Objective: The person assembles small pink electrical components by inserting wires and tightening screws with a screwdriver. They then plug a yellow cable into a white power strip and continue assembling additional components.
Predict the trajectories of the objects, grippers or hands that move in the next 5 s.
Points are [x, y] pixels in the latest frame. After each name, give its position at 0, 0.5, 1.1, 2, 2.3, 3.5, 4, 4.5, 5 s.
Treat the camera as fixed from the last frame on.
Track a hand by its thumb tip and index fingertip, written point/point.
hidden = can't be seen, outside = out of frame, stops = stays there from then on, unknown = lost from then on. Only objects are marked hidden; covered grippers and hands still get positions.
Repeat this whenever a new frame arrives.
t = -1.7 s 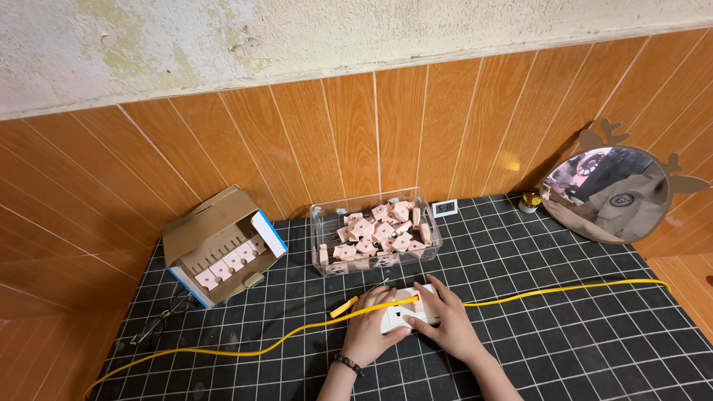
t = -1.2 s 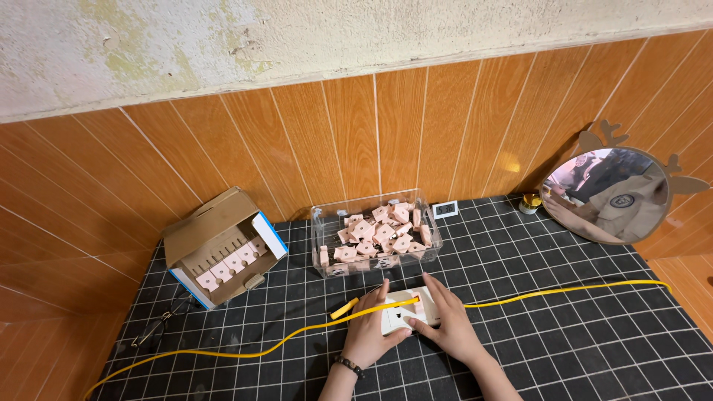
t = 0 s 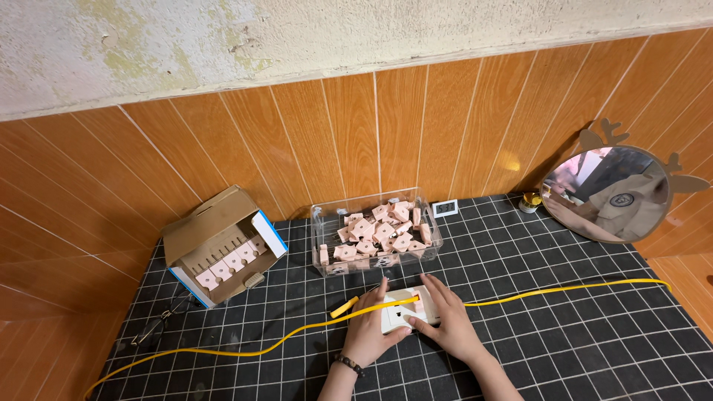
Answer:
left hand: [408, 330]/[385, 278] [408, 329]/[395, 291] [408, 328]/[396, 291] [407, 329]/[396, 290] [408, 329]/[396, 292] [408, 329]/[395, 292] [408, 328]/[395, 290] [408, 328]/[393, 284] [407, 330]/[384, 278]

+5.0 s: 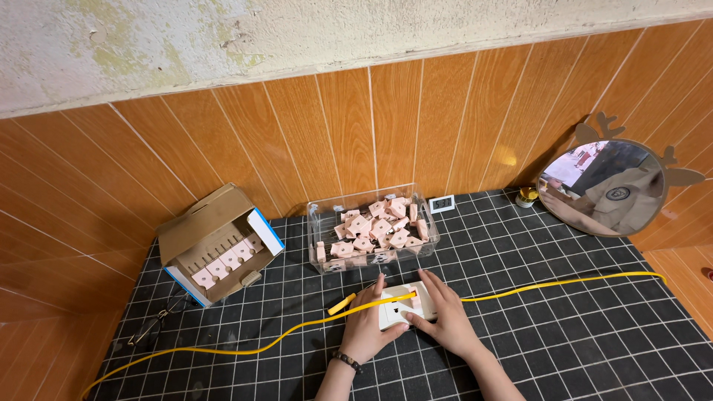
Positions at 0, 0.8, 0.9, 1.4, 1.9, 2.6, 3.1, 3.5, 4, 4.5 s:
pink plug body: [416, 297] [416, 297] [416, 297] [416, 297] [416, 297] [416, 297] [416, 297] [416, 297] [416, 297] [410, 315]
yellow cable: [257, 351] [257, 351] [257, 351] [257, 351] [257, 351] [257, 351] [257, 351] [257, 351] [257, 351] [247, 371]
left hand: [405, 326]/[381, 275] [405, 325]/[393, 286] [405, 325]/[392, 288] [405, 325]/[392, 288] [405, 325]/[392, 287] [405, 325]/[392, 287] [404, 325]/[388, 279] [405, 324]/[392, 288] [404, 326]/[392, 289] [409, 321]/[410, 306]
right hand: [406, 316]/[419, 271] [406, 316]/[412, 279] [406, 316]/[412, 281] [406, 315]/[413, 280] [406, 316]/[413, 280] [405, 315]/[413, 280] [406, 315]/[417, 274] [406, 315]/[415, 278] [405, 325]/[424, 269] [407, 333]/[418, 281]

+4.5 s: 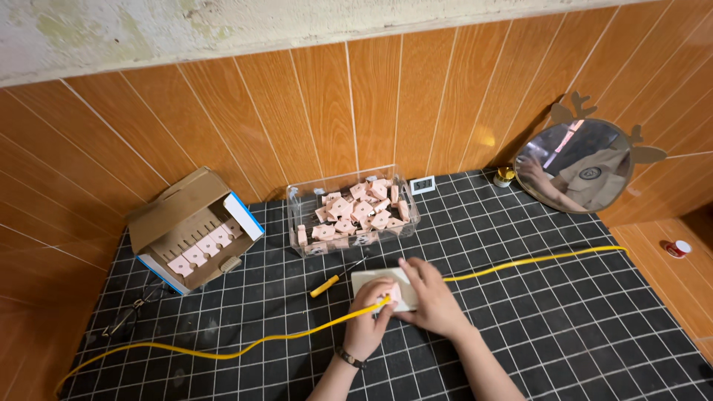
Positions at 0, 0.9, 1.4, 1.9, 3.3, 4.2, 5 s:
white power strip: [388, 290] [481, 246] stops
pink plug body: [392, 294] [380, 275] [385, 273] [402, 264] [410, 263] [405, 263] [403, 263]
yellow cable: [231, 356] [218, 338] [218, 331] [230, 330] [239, 332] stops
yellow-handled screwdriver: [333, 280] [333, 280] [333, 280] [333, 280] [370, 286] [362, 288] [357, 288]
left hand: [391, 300]/[393, 286] [376, 288]/[373, 271] [362, 284]/[375, 273] [356, 288]/[367, 279] [369, 292]/[369, 282] [354, 285]/[362, 286] [348, 280]/[358, 284]
right hand: [390, 312]/[400, 262] [465, 256]/[520, 243] [395, 269]/[383, 271] [413, 254]/[393, 251] [419, 250]/[398, 250] [404, 263]/[396, 258] [403, 264]/[394, 259]

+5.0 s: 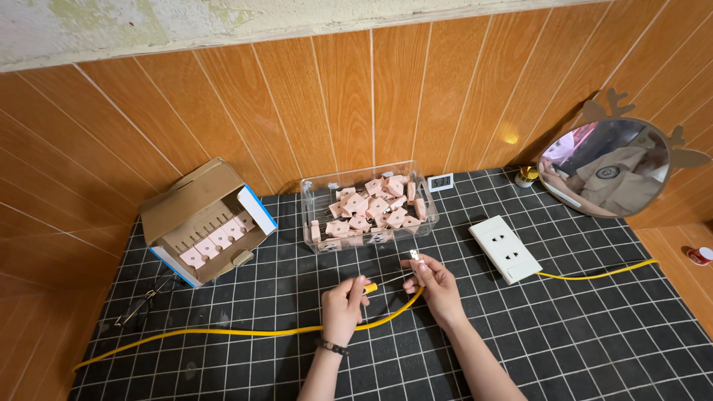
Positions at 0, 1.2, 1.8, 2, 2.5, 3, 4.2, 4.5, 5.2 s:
pink plug body: [418, 264] [418, 264] [418, 263] [417, 263] [419, 262] [421, 270] [431, 259] stops
pink plug cover: hidden hidden hidden hidden hidden [434, 268] [447, 265] [450, 264] [461, 261]
yellow-handled screwdriver: [371, 287] [372, 289] [373, 284] [370, 283] [371, 284] [372, 287] [399, 317] [396, 314] [398, 320]
left hand: [361, 280]/[372, 284] [367, 280]/[371, 293] [368, 281]/[374, 279] [373, 289]/[374, 274] [371, 284]/[374, 279] [365, 280]/[372, 287] [406, 311]/[400, 307] stops
right hand: [419, 265]/[409, 259] [419, 266]/[410, 259] [418, 265]/[408, 258] [417, 266]/[406, 259] [417, 267]/[408, 257] [417, 269]/[414, 260] [436, 261]/[430, 251] [444, 262]/[445, 243] [429, 263]/[426, 251]

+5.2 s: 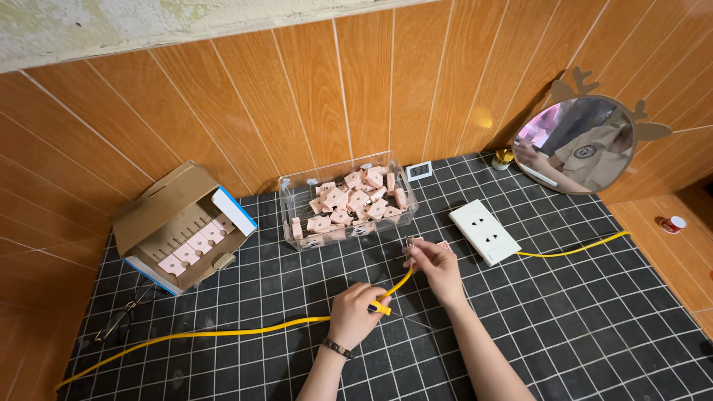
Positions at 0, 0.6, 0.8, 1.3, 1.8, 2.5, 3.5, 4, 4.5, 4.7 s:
yellow-handled screwdriver: [384, 310] [369, 278] [365, 276] [365, 279] [365, 280] [364, 280] [370, 286] [378, 298] [379, 303] [383, 306]
left hand: [389, 299]/[384, 295] [379, 292]/[368, 264] [365, 285]/[365, 271] [365, 283]/[367, 274] [365, 282]/[371, 276] [364, 283]/[367, 275] [383, 298]/[372, 282] [382, 297]/[379, 293] [386, 301]/[381, 296] [388, 306]/[385, 301]
right hand: [412, 251]/[408, 240] [421, 246]/[412, 243] [424, 246]/[413, 245] [416, 255]/[410, 251] [413, 254]/[407, 252] [409, 257]/[405, 255] [413, 250]/[409, 248] [422, 247]/[417, 244] [408, 255]/[400, 247] [422, 249]/[414, 260]

